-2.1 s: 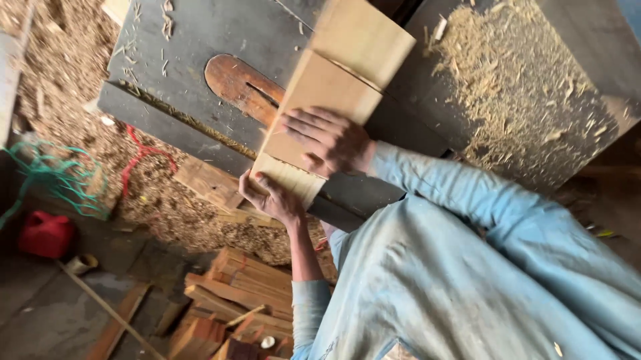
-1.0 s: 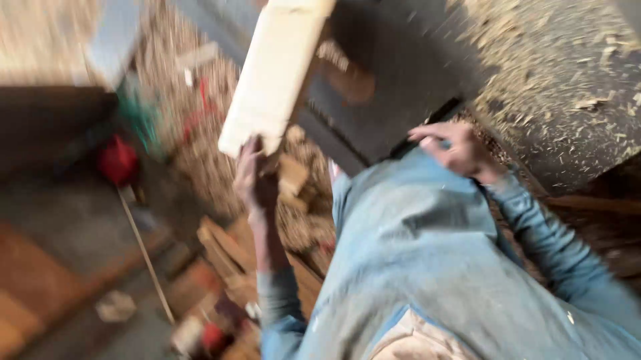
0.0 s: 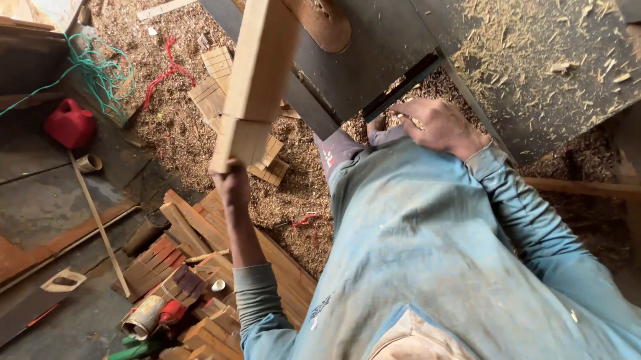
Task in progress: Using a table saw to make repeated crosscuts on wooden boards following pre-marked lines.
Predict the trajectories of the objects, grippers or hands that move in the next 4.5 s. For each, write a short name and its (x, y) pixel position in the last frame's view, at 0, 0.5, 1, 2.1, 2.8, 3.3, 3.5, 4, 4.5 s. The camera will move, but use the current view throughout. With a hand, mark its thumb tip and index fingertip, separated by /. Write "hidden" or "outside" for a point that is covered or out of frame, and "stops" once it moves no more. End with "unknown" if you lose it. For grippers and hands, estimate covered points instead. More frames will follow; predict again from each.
pale wooden board with stepped ends: (262, 60) (340, 69) (336, 43) (317, 13) (320, 2) outside outside outside outside
left hand: (244, 155)/(234, 145) (266, 106)/(267, 108) (272, 83)/(263, 102) (268, 57)/(248, 48) (258, 49)/(239, 42) (252, 43)/(234, 37) (249, 36)/(233, 32) (246, 28)/(232, 25) (250, 19)/(229, 13)
right hand: (403, 121)/(394, 108) (369, 96)/(357, 82) (318, 68)/(315, 25) (314, 46)/(312, 10) (296, 23)/outside (292, 18)/outside (291, 20)/outside (292, 15)/outside (283, 7)/outside

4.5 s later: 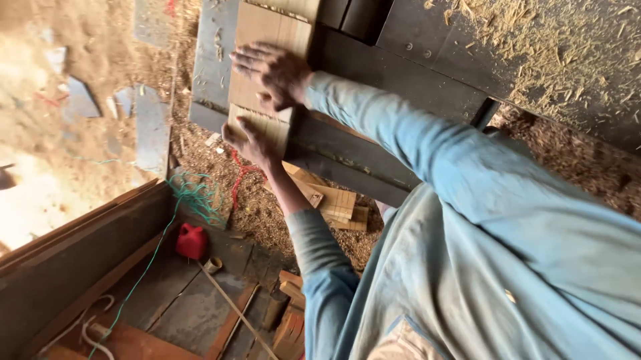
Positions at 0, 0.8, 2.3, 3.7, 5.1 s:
pale wooden board with stepped ends: (270, 58) (257, 129) (304, 164) (299, 134) (318, 90)
left hand: (242, 118)/(227, 123) (292, 200)/(281, 212) (312, 228)/(307, 223) outside (351, 160)/(351, 157)
right hand: (260, 96)/(239, 62) (398, 142)/(383, 137) (414, 149)/(395, 142) (324, 130)/(284, 136) (315, 119)/(297, 79)

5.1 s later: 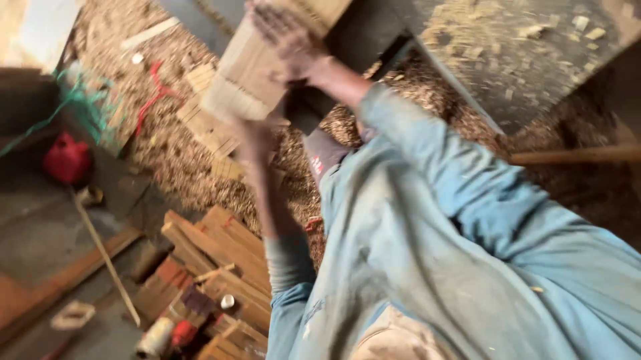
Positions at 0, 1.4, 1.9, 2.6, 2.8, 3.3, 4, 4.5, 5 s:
pale wooden board with stepped ends: (272, 48) (274, 42) (270, 38) (269, 35) (266, 34) (262, 28) (287, 91) (297, 55) (292, 52)
left hand: (284, 134)/(285, 131) (216, 89)/(219, 101) (216, 92)/(219, 107) (215, 86)/(228, 105) (215, 85)/(226, 100) (220, 92)/(237, 114) (229, 136)/(247, 152) (232, 104)/(249, 124) (227, 98)/(244, 113)
right hand: (260, 78)/(252, 26) (262, 66)/(247, 14) (262, 63)/(242, 11) (259, 58)/(242, 4) (257, 53)/(238, 2) (253, 54)/(225, 3) (283, 118)/(267, 72) (295, 76)/(277, 29) (286, 67)/(272, 21)

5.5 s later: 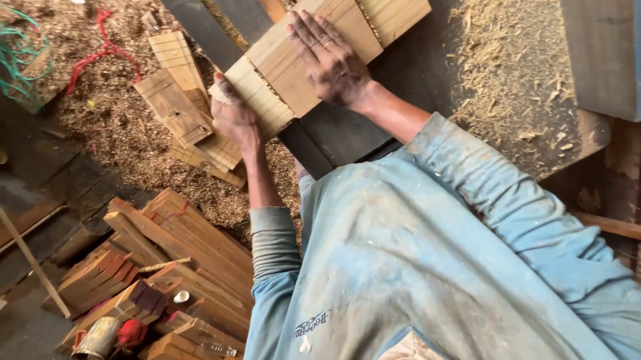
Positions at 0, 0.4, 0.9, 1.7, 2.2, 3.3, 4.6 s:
pale wooden board with stepped ends: (314, 52) (315, 38) (323, 18) outside outside (327, 47) (318, 8)
left hand: (224, 82)/(240, 97) (223, 77)/(237, 88) (224, 58)/(238, 80) (195, 44)/(216, 60) (190, 70)/(218, 86) (236, 83)/(254, 98) (235, 48)/(233, 49)
right hand: (313, 64)/(293, 24) (290, 66)/(294, 12) (298, 46)/outside (270, 9)/outside (230, 30)/outside (302, 84)/(301, 29) (302, 49)/(306, 3)

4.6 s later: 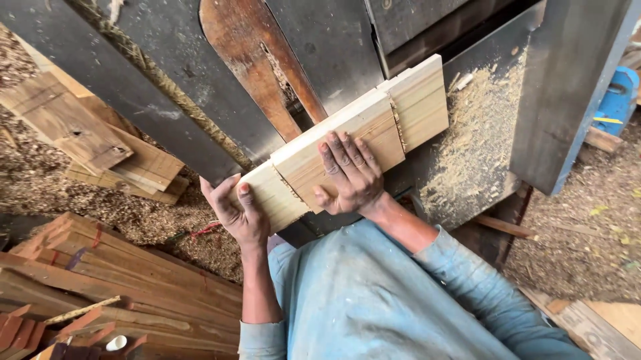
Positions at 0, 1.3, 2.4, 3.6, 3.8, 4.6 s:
pale wooden board with stepped ends: (339, 150) (347, 154) (327, 150) (273, 161) (275, 145) (328, 167)
left hand: (246, 190)/(238, 181) (241, 189)/(238, 179) (208, 181)/(209, 172) (211, 226)/(222, 215) (203, 226)/(208, 227) (217, 196)/(225, 196)
right hand: (319, 186)/(325, 142) (326, 189)/(326, 143) (309, 191)/(309, 154) (280, 239)/(253, 243) (249, 229)/(253, 225) (295, 225)/(289, 218)

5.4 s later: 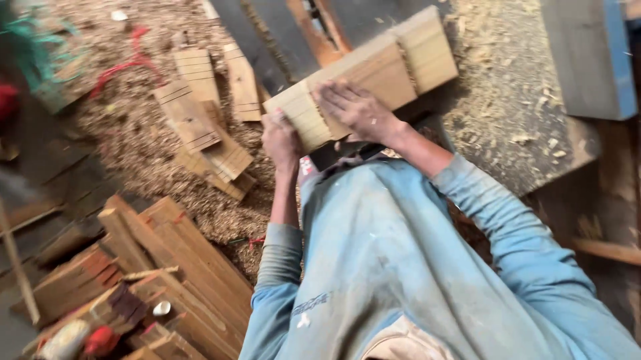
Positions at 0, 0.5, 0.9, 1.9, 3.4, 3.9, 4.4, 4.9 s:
pale wooden board with stepped ends: (361, 88) (358, 77) (357, 76) (395, 101) (437, 138) (459, 223) (414, 88) (428, 45)
left hand: (277, 108)/(278, 115) (282, 97)/(260, 86) (287, 96)/(258, 86) (324, 155)/(336, 146) (349, 160)/(384, 138) (379, 215)/(414, 205) (321, 184)/(364, 146) (418, 143)/(448, 92)
right hand: (337, 146)/(319, 91) (328, 136)/(313, 84) (324, 138)/(316, 91) (398, 120)/(404, 121) (438, 152)/(437, 149) (458, 238)/(460, 243) (443, 106)/(425, 84) (460, 29)/(437, 30)

